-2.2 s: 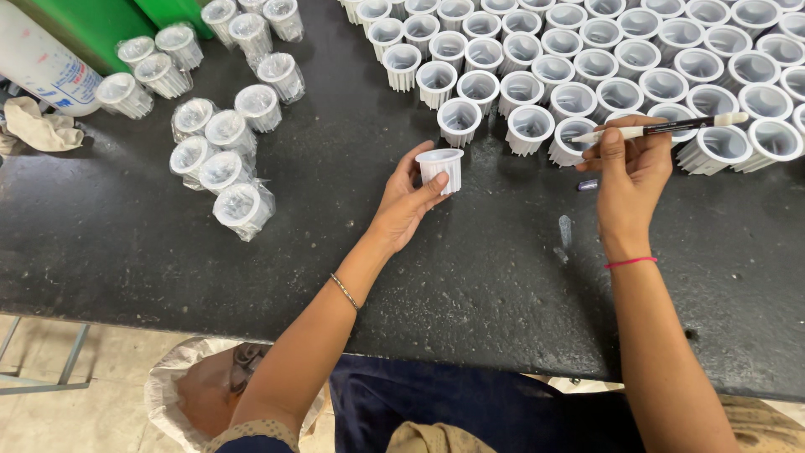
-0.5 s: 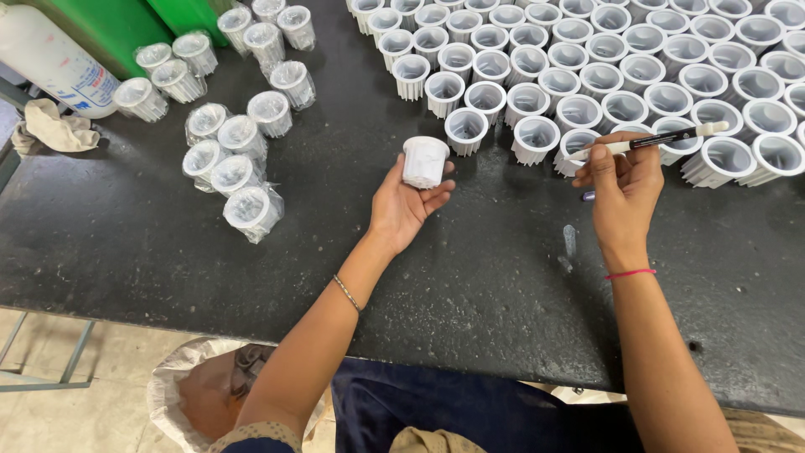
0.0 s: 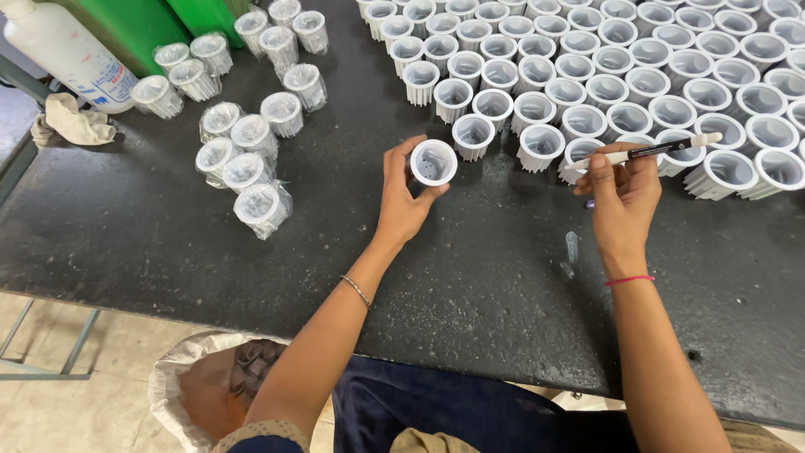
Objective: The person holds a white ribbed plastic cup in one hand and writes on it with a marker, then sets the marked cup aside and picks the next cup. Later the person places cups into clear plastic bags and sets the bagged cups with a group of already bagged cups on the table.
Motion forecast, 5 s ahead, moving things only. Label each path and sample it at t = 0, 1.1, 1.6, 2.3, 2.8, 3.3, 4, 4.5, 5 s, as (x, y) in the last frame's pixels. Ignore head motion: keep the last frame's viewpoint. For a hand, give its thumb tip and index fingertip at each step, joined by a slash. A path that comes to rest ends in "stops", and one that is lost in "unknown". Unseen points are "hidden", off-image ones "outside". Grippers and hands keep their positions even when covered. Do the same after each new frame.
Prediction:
white ribbed plastic cup: (433, 164) (419, 100) stops
black and white marker pen: (644, 151) (644, 143) (647, 142) (654, 137) (639, 135) (609, 224) stops
white ribbed plastic cup: (282, 113) (282, 113) (271, 101) (320, 139) (358, 169) (379, 184) (423, 187) (490, 205) (491, 217)
white cup in clear wrap: (304, 86) (304, 86) (302, 79) (306, 85) (404, 152) (404, 143) stops
clear plastic bag: (282, 116) (282, 116) hidden hidden (339, 172) (379, 185) (423, 188) (490, 206) (491, 218)
left hand: (445, 188)/(424, 141) (405, 131)/(381, 93) (332, 95)/(301, 61) (323, 91)/(306, 78) (409, 167)/(399, 154) (401, 213)/(375, 147) (448, 218)/(432, 165) (500, 227)/(494, 176) (493, 236)/(503, 193)
right hand: (597, 155)/(606, 151) (600, 137)/(608, 137) (600, 141)/(609, 139) (601, 146)/(610, 145) (594, 150)/(599, 148) (611, 254)/(613, 241) (554, 198)/(555, 183) (512, 214)/(506, 197) (511, 229)/(512, 222)

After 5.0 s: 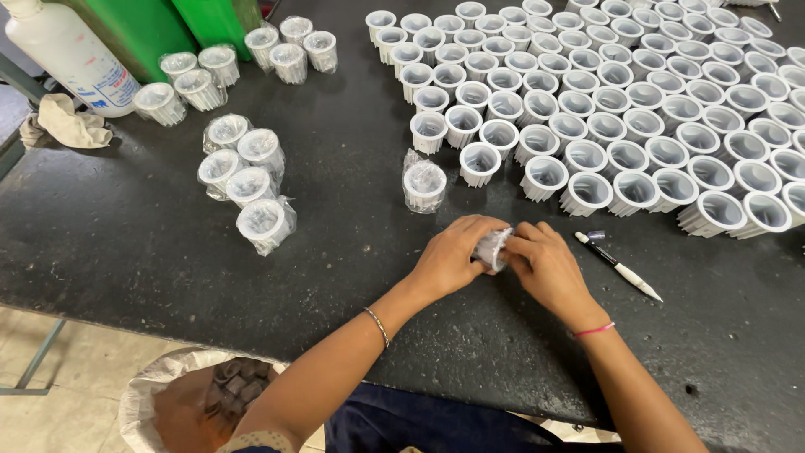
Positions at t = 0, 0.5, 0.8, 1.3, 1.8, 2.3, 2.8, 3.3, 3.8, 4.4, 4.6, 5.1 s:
white ribbed plastic cup: (492, 249) (484, 231) (463, 213) (462, 220) (476, 235) (474, 219) (459, 213) (462, 214) (469, 223) (475, 229) (483, 236) (488, 234)
clear plastic bag: (492, 250) (492, 232) (481, 216) (482, 238) (487, 259) (512, 233) (499, 224) (501, 217) (496, 214) (511, 229) (521, 236) (467, 219)
left hand: (489, 266)/(501, 225) (491, 255)/(479, 209) (473, 235)/(451, 198) (464, 238)/(458, 197) (458, 249)/(479, 210) (472, 242)/(462, 202) (461, 233)/(447, 201) (465, 238)/(446, 199) (476, 245)/(460, 204) (477, 255)/(468, 210) (483, 258)/(475, 218) (439, 196)/(440, 200)
right hand: (506, 259)/(507, 253) (522, 237)/(517, 229) (528, 238)/(517, 233) (505, 236)/(508, 215) (499, 253)/(502, 243) (559, 211)/(567, 209) (532, 229)/(539, 226) (516, 247)/(502, 229) (526, 244)/(502, 219) (511, 244)/(510, 229) (493, 253)/(498, 244) (505, 249)/(499, 243)

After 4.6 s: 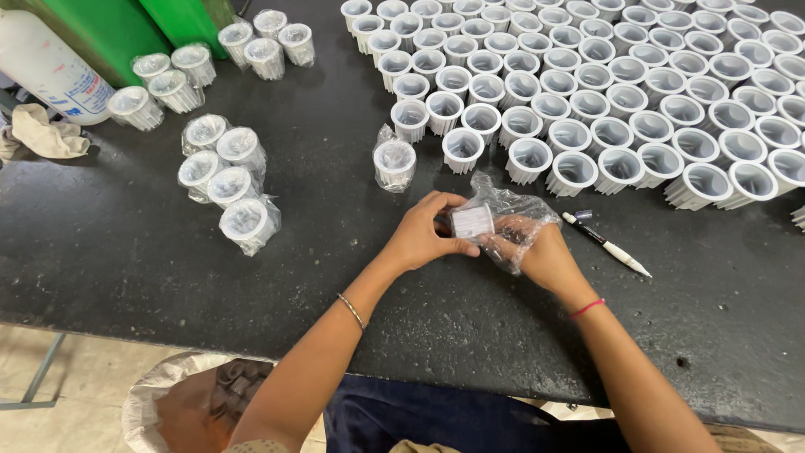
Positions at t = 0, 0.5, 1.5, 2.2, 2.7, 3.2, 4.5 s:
white ribbed plastic cup: (473, 223) (479, 221) (491, 212) (482, 220) (482, 226) (483, 213) (465, 211)
clear plastic bag: (508, 220) (453, 207) (444, 278) stops
left hand: (474, 245)/(465, 205) (427, 185)/(428, 190) (461, 239)/(466, 201) (476, 256)/(476, 196) (481, 254)/(483, 199) (482, 237)/(467, 198) (473, 226)/(460, 203)
right hand: (485, 240)/(490, 231) (497, 235)/(490, 229) (519, 212)/(505, 213) (511, 214)/(494, 216) (507, 222)/(488, 220) (510, 220)/(497, 211) (498, 230)/(500, 204)

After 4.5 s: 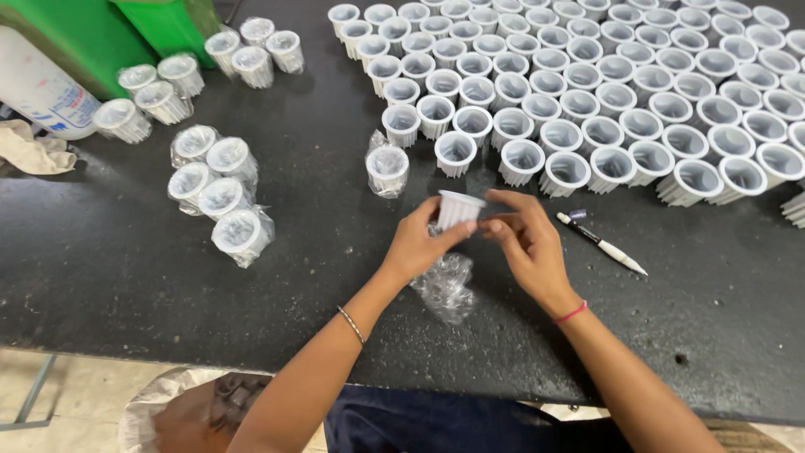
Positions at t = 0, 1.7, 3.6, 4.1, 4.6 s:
white ribbed plastic cup: (459, 211) (419, 187) (422, 180) (441, 187) (456, 193)
left hand: (467, 226)/(454, 204) (428, 195)/(422, 183) (435, 191)/(418, 172) (453, 197)/(443, 180) (448, 197)/(459, 186)

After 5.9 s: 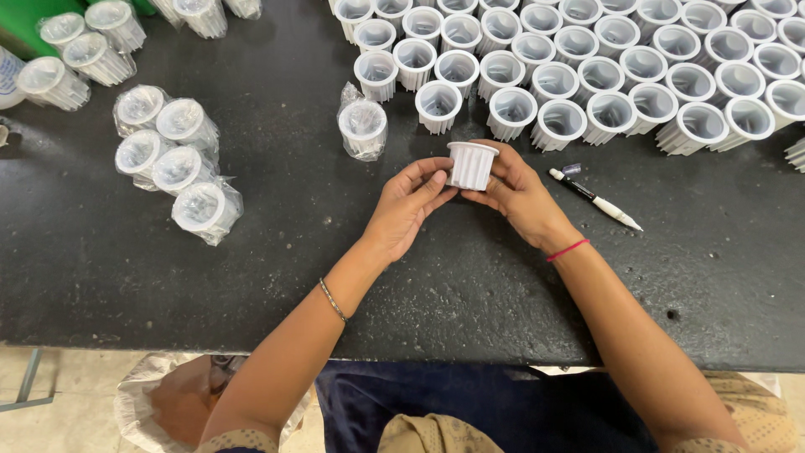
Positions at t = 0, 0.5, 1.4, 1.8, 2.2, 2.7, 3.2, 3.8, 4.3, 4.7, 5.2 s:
white ribbed plastic cup: (470, 165) (476, 169) (439, 165) (425, 154) (419, 152) (422, 154) (428, 158) (432, 159) (431, 161) (437, 167) (453, 175)
left hand: (439, 175)/(450, 164) (444, 181)/(457, 167) (437, 172)/(432, 155) (401, 148)/(435, 149) (393, 148)/(431, 148) (393, 147)/(434, 148) (411, 148)/(427, 148) (415, 150)/(431, 152) (403, 148)/(443, 154) (409, 151)/(449, 165) (428, 159)/(459, 181)
right hand: (481, 176)/(472, 146) (482, 176)/(472, 146) (476, 172)/(469, 143) (482, 166)/(477, 140) (478, 170)/(473, 145) (476, 170)/(471, 146) (477, 172)/(472, 147) (475, 173)/(470, 148) (473, 171)/(471, 146) (468, 172)/(462, 151) (474, 172)/(470, 166)

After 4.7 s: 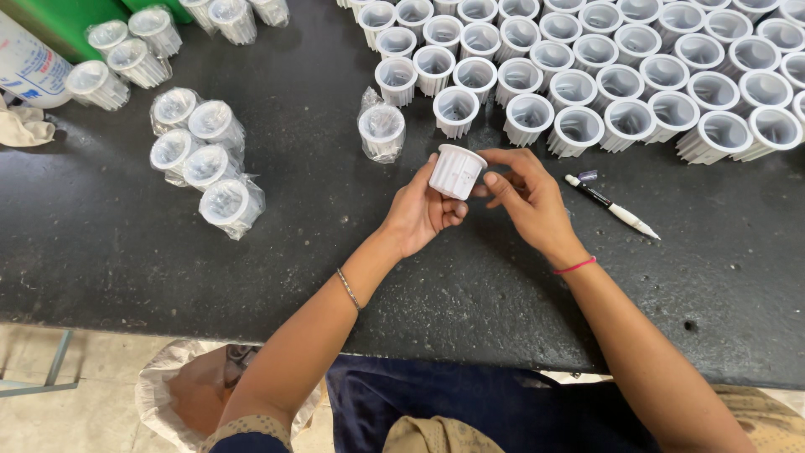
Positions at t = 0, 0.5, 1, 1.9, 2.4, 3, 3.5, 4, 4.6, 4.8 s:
white ribbed plastic cup: (457, 172) (473, 181) (467, 176) (494, 172) (490, 170) (501, 136) (478, 121) (482, 122) (489, 119) (488, 119)
white cup in clear wrap: (381, 131) (381, 131) (381, 131) (381, 131) (390, 129) (367, 122) (372, 121) (373, 122) (404, 146) (414, 155)
left hand: (430, 155)/(469, 171) (448, 164)/(479, 187) (441, 161)/(473, 193) (449, 165)/(455, 179) (406, 150)/(385, 127) (373, 122)/(354, 119) (380, 125)/(353, 104) (368, 118)/(354, 109) (380, 128)/(404, 126) (391, 132)/(413, 134)
right hand: (488, 177)/(483, 157) (494, 177)/(490, 172) (496, 176)/(485, 169) (513, 165)/(509, 168) (494, 182)/(498, 172) (500, 168)/(497, 143) (487, 141)/(480, 127) (481, 138)/(482, 128) (486, 140)/(487, 122) (482, 143)/(478, 129)

